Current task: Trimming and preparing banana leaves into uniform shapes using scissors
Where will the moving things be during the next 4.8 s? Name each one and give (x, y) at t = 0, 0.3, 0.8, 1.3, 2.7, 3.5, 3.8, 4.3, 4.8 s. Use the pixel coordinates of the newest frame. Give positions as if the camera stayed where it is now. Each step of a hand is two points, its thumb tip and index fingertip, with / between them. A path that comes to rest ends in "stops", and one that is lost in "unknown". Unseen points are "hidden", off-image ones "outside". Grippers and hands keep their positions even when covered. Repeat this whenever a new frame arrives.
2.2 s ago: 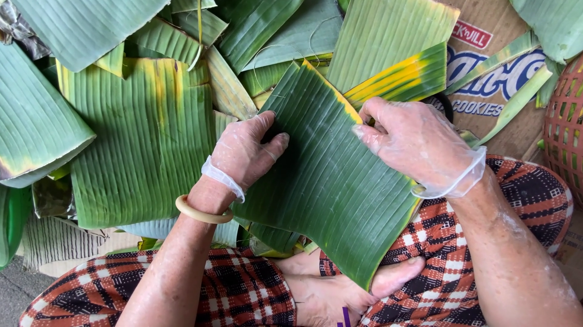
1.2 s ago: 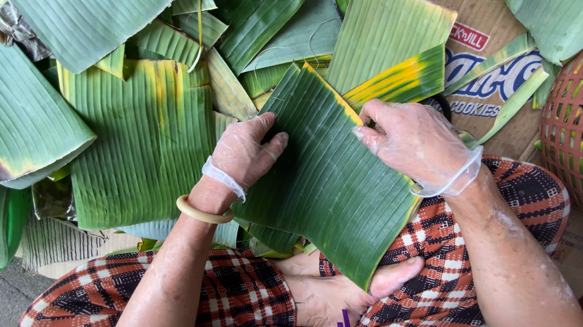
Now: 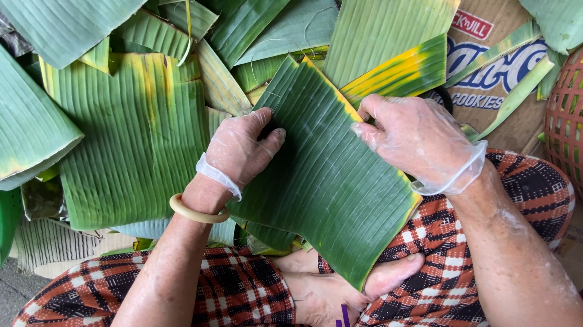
dark green banana leaf with yellow edge: (322, 168) (323, 168) (322, 167) (315, 169) (307, 167) (330, 132) (320, 123) (305, 114) (330, 125)
left hand: (279, 135)/(268, 139) (280, 136)/(267, 139) (273, 138)/(263, 137) (273, 138)/(265, 136) (264, 131)/(264, 122) (251, 123)/(252, 117) (241, 112)/(244, 107) (270, 124)/(272, 117) (306, 134)/(292, 118)
right hand: (364, 126)/(367, 125) (365, 126)/(367, 127) (363, 131)/(372, 121) (356, 138)/(372, 131) (354, 133)/(366, 128) (382, 90)/(382, 86) (419, 67)/(420, 50) (321, 117)/(347, 124) (362, 119)/(370, 127)

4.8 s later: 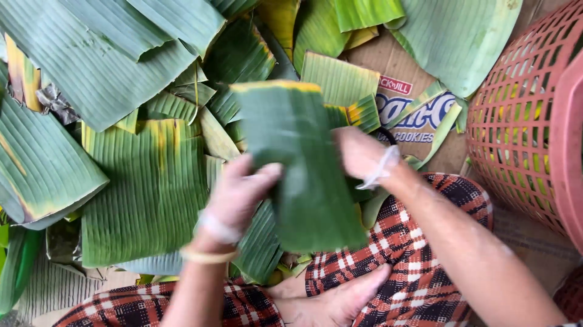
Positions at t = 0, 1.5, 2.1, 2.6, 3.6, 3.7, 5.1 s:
dark green banana leaf with yellow edge: (296, 163) (250, 161) (265, 185) (254, 223) (253, 187) (233, 172) hidden
black metal scissors: (384, 138) (450, 176) (354, 184) (313, 187) (350, 131) (350, 131) (335, 142)
left hand: (277, 172)/(265, 161) (226, 161)/(231, 145) (239, 184)/(247, 164) (250, 211)/(256, 199) (212, 183)/(218, 163) (180, 178)/(183, 153) (229, 131)/(226, 129)
right hand: (324, 155)/(332, 161) (461, 218)/(445, 202) (369, 226)/(384, 207) (320, 217)/(333, 196) (356, 165)/(369, 157) (355, 165)/(368, 157) (348, 172)/(358, 159)

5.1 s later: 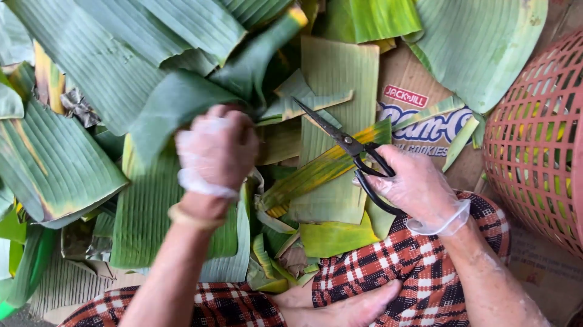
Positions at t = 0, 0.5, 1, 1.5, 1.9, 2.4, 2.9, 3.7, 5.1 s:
black metal scissors: (353, 148) (364, 130) (353, 138) (353, 140) (354, 141) (350, 145) (345, 153) stops
light green banana leaf piece: hidden (305, 206) (306, 217) (240, 199) (258, 210) (262, 207) (266, 206) (274, 201) (281, 199)
long dark green banana leaf piece: (251, 68) (265, 88) stops
left hand: (247, 132)/(244, 130) (298, 275)/(304, 255) (272, 208)/(258, 178) (174, 185)/(172, 174) (209, 191)/(207, 161) (199, 192)/(189, 145) (207, 192)/(199, 156) (217, 185)/(212, 157) (221, 191)/(216, 167)
right hand: (364, 179)/(374, 166) (376, 168)/(383, 150) (365, 172)/(374, 158) (365, 171)/(376, 159) (365, 172)/(377, 161) (364, 171)/(376, 161) (361, 179)/(372, 167) (361, 183)/(371, 164) (365, 183)/(373, 160)

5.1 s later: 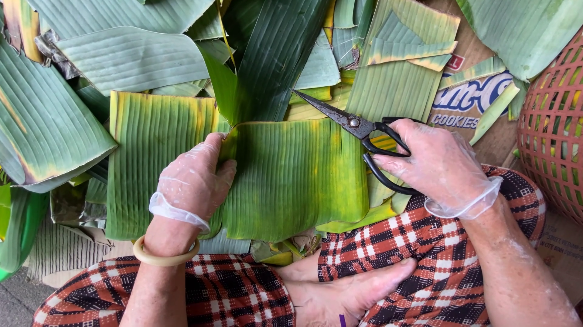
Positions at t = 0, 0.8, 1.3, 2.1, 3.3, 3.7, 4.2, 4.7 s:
black metal scissors: (359, 127) (358, 126) (357, 129) (375, 113) (374, 102) stops
light green banana leaf piece: (291, 177) (293, 175) (290, 175) (280, 165) (257, 172) (237, 157) (307, 189) outside
narrow light green leaf strip: hidden hidden hidden hidden hidden (348, 166) (321, 162) hidden
left hand: (228, 167)/(222, 140) (226, 161)/(221, 130) (223, 155)/(222, 139) (207, 161)/(207, 134) (182, 148)/(180, 126) (179, 139)/(175, 117) (298, 181)/(283, 138) (96, 29)/outside
right hand: (384, 164)/(394, 139) (382, 162)/(395, 141) (380, 162)/(390, 136) (377, 166)/(393, 132) (331, 155)/(329, 141) (378, 157)/(367, 138) (338, 179)/(313, 126) (387, 112)/(393, 67)

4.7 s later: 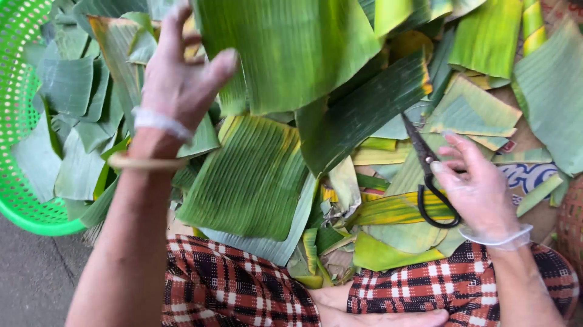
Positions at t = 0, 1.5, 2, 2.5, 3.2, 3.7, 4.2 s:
light green banana leaf piece: (282, 45) (270, 51) (270, 51) (270, 51) (270, 51) hidden hidden
ribbed green leaf square with yellow streaks: (246, 177) (128, 127) hidden hidden hidden hidden hidden
pale blue-green leaf piece: (269, 243) (269, 243) (238, 151) (36, 97) (80, 86) hidden hidden
left hand: (230, 70)/(187, 14) (70, 142)/(62, 119) (234, 163)/(238, 142) (48, 137)/(19, 94) (202, 143)/(216, 107) unknown
right hand: (439, 172)/(449, 135) (427, 177)/(429, 146) (428, 174)/(430, 146) (425, 170)/(428, 142) (430, 175)/(430, 146) (423, 176)/(424, 147) (424, 177)/(422, 148)

